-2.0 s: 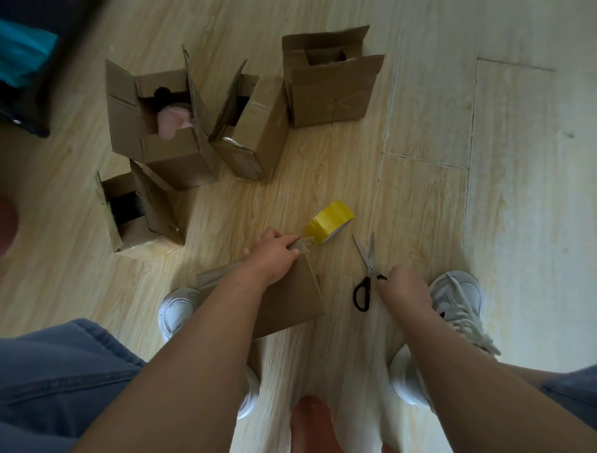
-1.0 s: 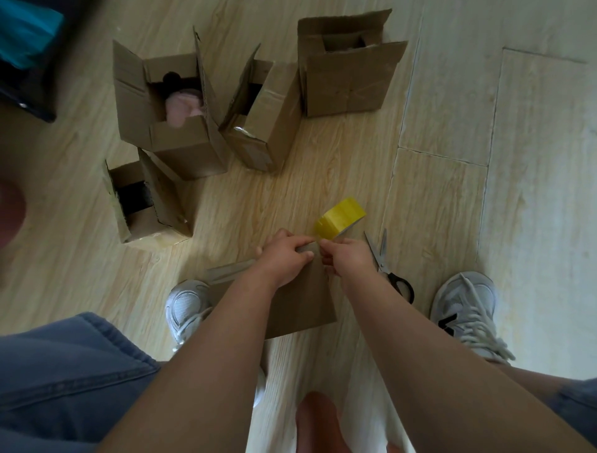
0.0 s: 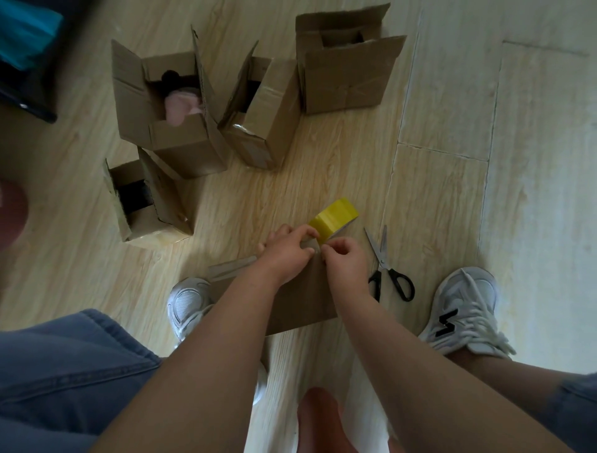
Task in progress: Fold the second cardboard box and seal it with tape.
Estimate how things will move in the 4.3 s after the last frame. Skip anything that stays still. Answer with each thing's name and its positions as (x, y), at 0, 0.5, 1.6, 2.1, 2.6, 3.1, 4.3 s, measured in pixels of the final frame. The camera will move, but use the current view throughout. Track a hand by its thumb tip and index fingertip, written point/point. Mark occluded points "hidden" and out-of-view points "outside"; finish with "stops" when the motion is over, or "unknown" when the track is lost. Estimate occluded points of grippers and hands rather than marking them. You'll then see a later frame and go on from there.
yellow tape roll: (334, 219) (334, 219) (338, 223) (357, 239) (358, 246) (362, 268) (401, 242)
left hand: (311, 247)/(318, 235) (316, 249)/(319, 239) (316, 250)/(317, 241) (328, 218)/(319, 206) (319, 214)/(321, 213) (329, 215)/(326, 223) (313, 219)/(323, 212)
right hand: (325, 245)/(323, 247) (326, 250)/(316, 235) (351, 226)/(342, 201) (359, 236)/(360, 207) (358, 239)/(358, 208) (349, 255)/(354, 236) (379, 252)/(383, 254)

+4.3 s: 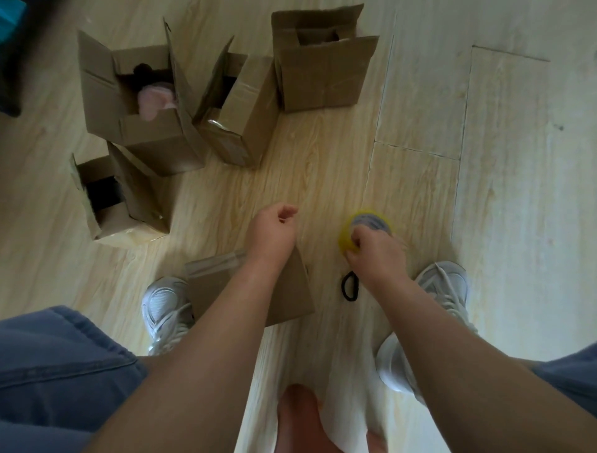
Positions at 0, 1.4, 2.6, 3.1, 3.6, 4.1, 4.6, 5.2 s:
yellow tape roll: (366, 233) (319, 295) stops
cardboard box with white shipping label: (252, 289) (288, 253) (277, 222) (279, 208) (272, 232) (277, 217) (267, 217) (277, 204)
left hand: (288, 215)/(298, 208) (248, 237)/(218, 207) (228, 231)/(218, 213) (235, 212)/(219, 204) (222, 217)/(212, 186) (249, 242)/(223, 209) (239, 244)/(232, 244) (251, 211)/(236, 216)
right hand: (354, 247)/(358, 249) (340, 247)/(339, 256) (335, 229)/(334, 202) (324, 222)/(322, 212) (329, 213)/(328, 221) (317, 224)/(335, 198) (313, 212)/(325, 189) (291, 221)/(297, 205)

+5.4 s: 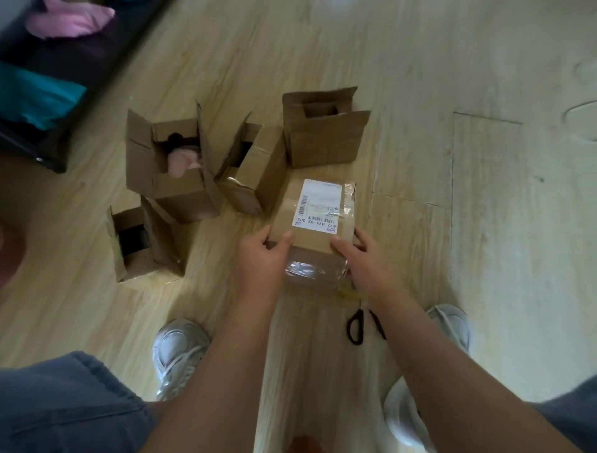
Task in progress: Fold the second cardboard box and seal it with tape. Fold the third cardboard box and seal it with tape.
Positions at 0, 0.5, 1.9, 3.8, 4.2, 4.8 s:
cardboard box with white shipping label: (315, 227) (400, 184) (411, 169) stops
narrow cardboard box: (252, 167) (252, 167) (252, 167) (289, 276) (292, 266) (281, 266)
left hand: (289, 231)/(284, 226) (376, 181)/(367, 172) (225, 160)/(226, 162) (263, 302)/(263, 297) (264, 297)/(269, 288) (263, 286)/(269, 272)
right hand: (328, 235)/(335, 223) (422, 191)/(420, 184) (273, 167)/(278, 163) (313, 299)/(316, 293) (308, 298)/(328, 259) (310, 304)/(317, 255)

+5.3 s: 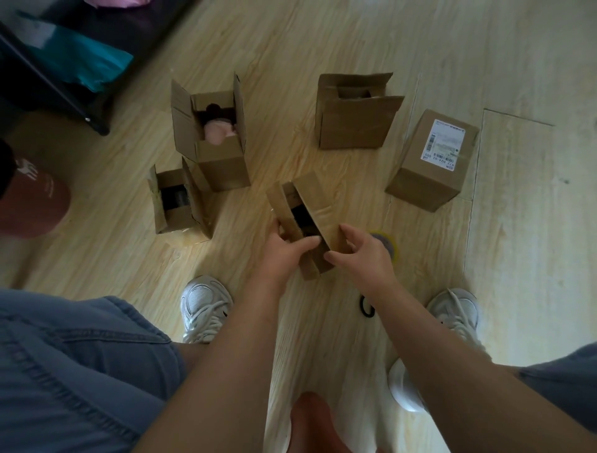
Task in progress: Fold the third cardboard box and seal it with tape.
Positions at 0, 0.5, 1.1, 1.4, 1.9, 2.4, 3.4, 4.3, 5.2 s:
yellow tape roll: (381, 249) (381, 249) (381, 249) (381, 249) (381, 249) (381, 249) (373, 250) (372, 240) (352, 234)
narrow cardboard box: (305, 224) (305, 234) (310, 236) (312, 235) (310, 240) (295, 231) (308, 226) (304, 227) (304, 227)
left hand: (318, 238)/(301, 218) (281, 251)/(288, 236) (302, 224)/(279, 234) (306, 254)/(293, 235) (308, 256)/(276, 236) (295, 227)/(275, 225) (315, 250)/(296, 225) (337, 232)/(346, 223) (335, 220)/(329, 212)
right hand: (324, 253)/(343, 223) (340, 238)/(345, 234) (332, 256)/(345, 249) (334, 264)/(346, 252) (329, 270)/(342, 251) (315, 263)/(320, 236) (382, 269)/(371, 258) (388, 222)/(376, 225) (359, 265)/(350, 240)

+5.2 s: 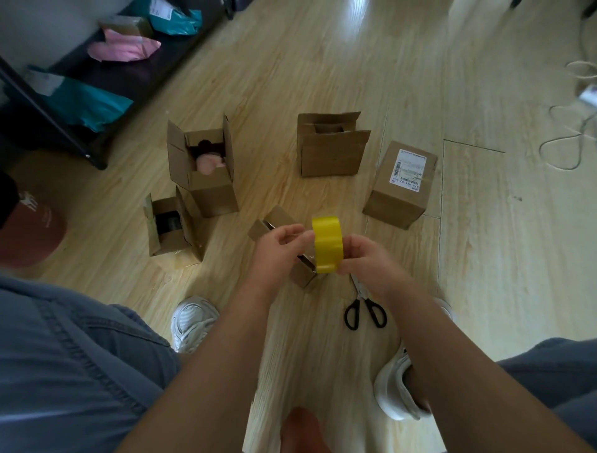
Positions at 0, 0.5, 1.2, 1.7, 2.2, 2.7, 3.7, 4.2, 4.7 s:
yellow tape roll: (327, 245) (320, 246) (309, 259) (297, 270) (298, 245) (305, 238) (297, 228) (297, 230) (309, 234)
left hand: (312, 233)/(307, 227) (307, 238)/(291, 223) (285, 231)/(284, 235) (247, 219)/(248, 222) (251, 208)/(252, 208) (271, 203)/(270, 204) (273, 220)/(272, 224) (274, 212)/(277, 214) (272, 209)/(276, 220)
right hand: (335, 272)/(326, 250) (329, 269)/(323, 255) (303, 248)/(308, 263) (280, 254)/(303, 277) (283, 232)/(301, 254) (294, 216)/(315, 239) (291, 215)/(312, 233) (289, 214)/(309, 236) (297, 226)/(312, 250)

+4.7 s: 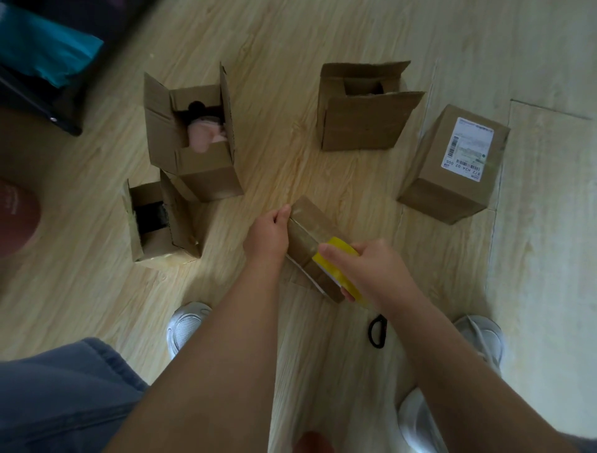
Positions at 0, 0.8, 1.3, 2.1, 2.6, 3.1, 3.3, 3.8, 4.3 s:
yellow tape roll: (340, 270) (375, 296) (378, 298) (379, 308) (378, 305) (376, 305) (380, 304) (377, 302) (366, 290)
narrow cardboard box: (315, 247) (329, 249) (330, 248) (335, 253) (330, 249) (327, 247) (329, 247) (327, 240) (315, 258)
left hand: (286, 202)/(290, 214) (283, 204)/(287, 215) (284, 204)/(286, 216) (318, 236)/(303, 208) (323, 243)/(311, 211) (343, 276)/(348, 242) (335, 284)/(351, 238) (332, 276)/(371, 229) (301, 269)/(336, 211)
right hand: (321, 243)/(340, 277) (356, 260)/(385, 298) (368, 266)/(388, 302) (370, 271)/(389, 308) (367, 269)/(388, 305) (364, 268)/(382, 303) (371, 280)/(374, 300) (371, 299)/(367, 304) (351, 281)/(363, 301)

